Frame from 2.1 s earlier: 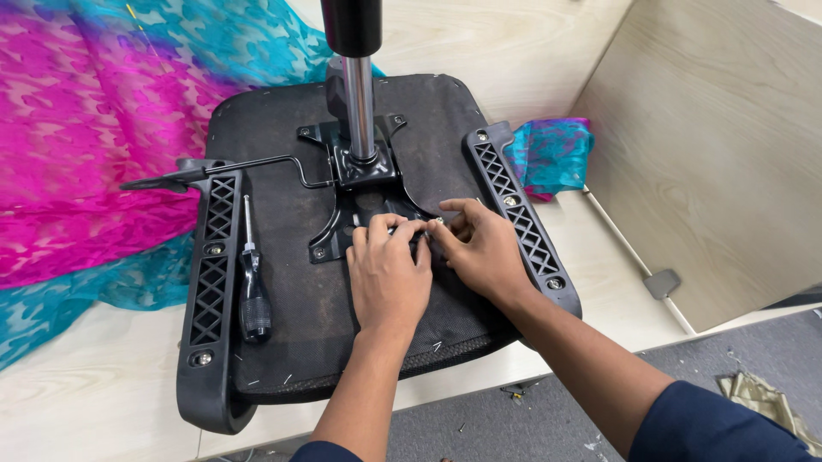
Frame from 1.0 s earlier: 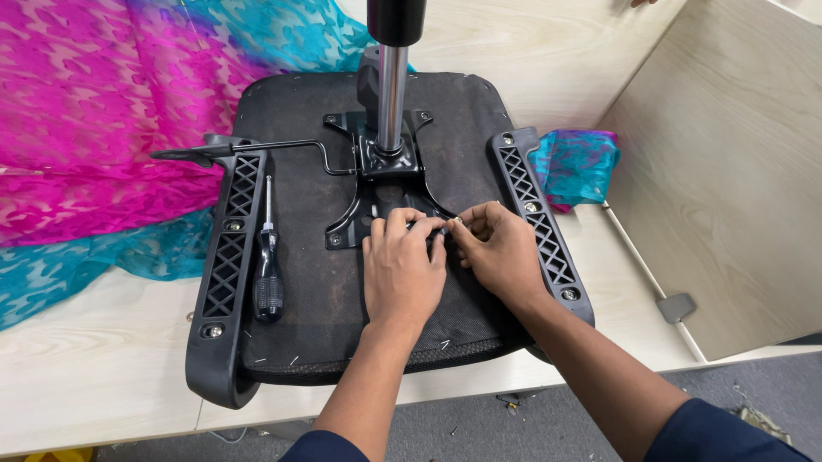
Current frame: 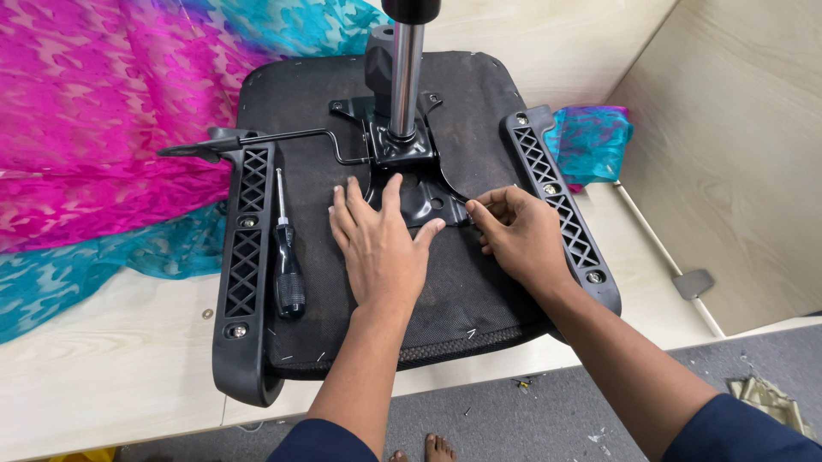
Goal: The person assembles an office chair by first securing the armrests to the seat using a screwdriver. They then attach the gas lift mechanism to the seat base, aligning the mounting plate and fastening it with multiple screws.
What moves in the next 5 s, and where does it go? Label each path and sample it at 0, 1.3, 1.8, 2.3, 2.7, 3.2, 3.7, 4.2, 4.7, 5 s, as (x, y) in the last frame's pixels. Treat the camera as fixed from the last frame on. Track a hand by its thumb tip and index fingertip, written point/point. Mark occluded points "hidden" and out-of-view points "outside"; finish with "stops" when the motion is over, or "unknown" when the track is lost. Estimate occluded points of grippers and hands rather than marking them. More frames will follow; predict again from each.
left hand: (442, 222)/(391, 175) (445, 221)/(374, 184) (448, 220)/(376, 184) (449, 221)/(377, 185) (447, 221)/(377, 185) (447, 223)/(378, 185) (447, 222)/(378, 186) (444, 222)/(378, 188) (385, 228)/(375, 183) (351, 231)/(320, 180)
right hand: (472, 206)/(477, 210) (473, 207)/(477, 212) (476, 206)/(483, 209) (481, 206)/(481, 193) (480, 204)/(484, 192) (477, 209)/(476, 209) (475, 208)/(480, 214) (474, 209)/(482, 214) (477, 213)/(483, 207) (479, 211)/(477, 203)

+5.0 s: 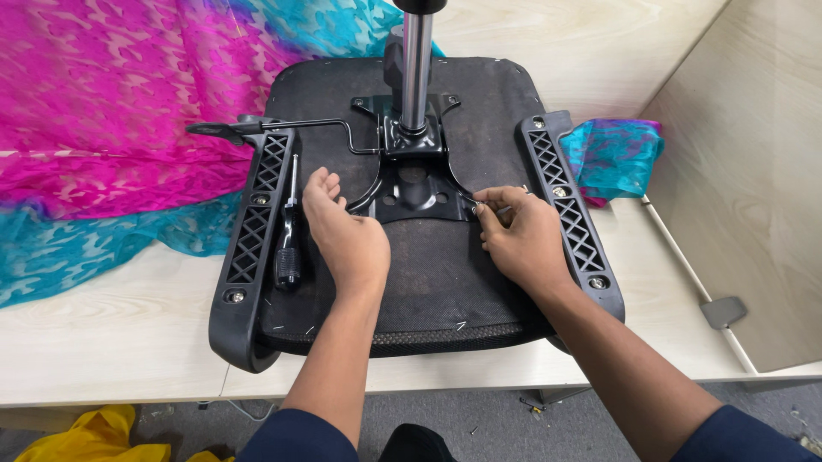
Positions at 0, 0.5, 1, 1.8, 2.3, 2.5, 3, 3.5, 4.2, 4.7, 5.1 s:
left hand: (351, 218)/(325, 168) (355, 211)/(350, 174) (362, 206)/(368, 184) (384, 214)/(402, 208) (382, 214)/(390, 206) (383, 213)/(386, 203) (380, 214)/(372, 205) stops

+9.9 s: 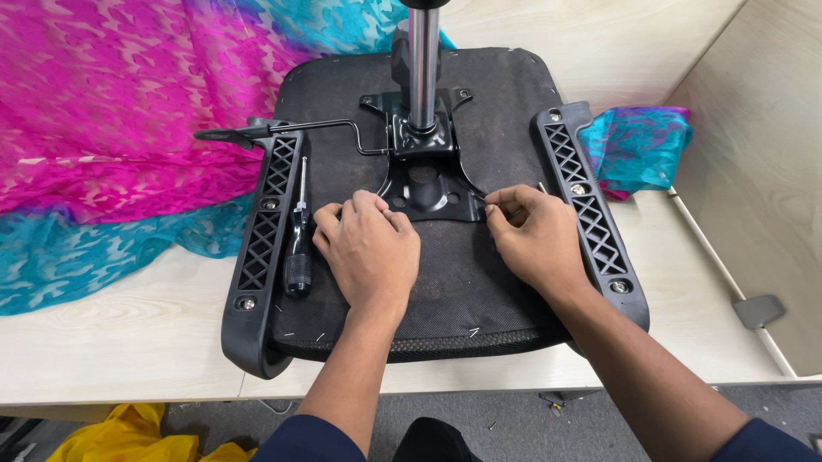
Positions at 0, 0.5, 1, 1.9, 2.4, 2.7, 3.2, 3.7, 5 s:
left hand: (391, 213)/(382, 212) (390, 214)/(382, 214) (391, 213)/(382, 212) (388, 210)/(375, 191) (392, 212)/(390, 207) stops

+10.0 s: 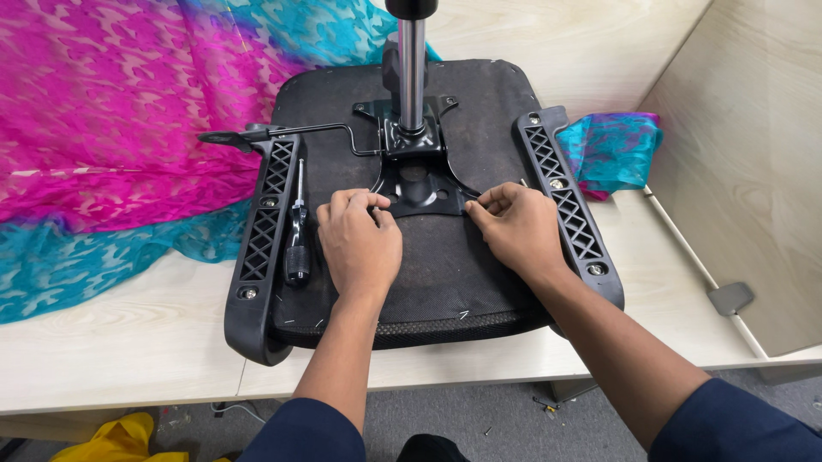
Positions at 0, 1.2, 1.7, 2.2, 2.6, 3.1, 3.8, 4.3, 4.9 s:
left hand: (381, 212)/(388, 210) (383, 211)/(390, 214) (384, 213)/(390, 214) (383, 215)/(390, 214) (385, 213)/(390, 212) (382, 213)/(386, 211) (379, 219)/(384, 215) (385, 223)/(369, 194) (387, 221)/(379, 201)
right hand: (473, 208)/(484, 208) (471, 203)/(485, 200) (478, 204)/(479, 198) (479, 206)/(477, 199) (471, 200)/(478, 198) (469, 200)/(474, 198) (476, 191)/(485, 198) (509, 229)/(518, 197) (508, 223)/(508, 218)

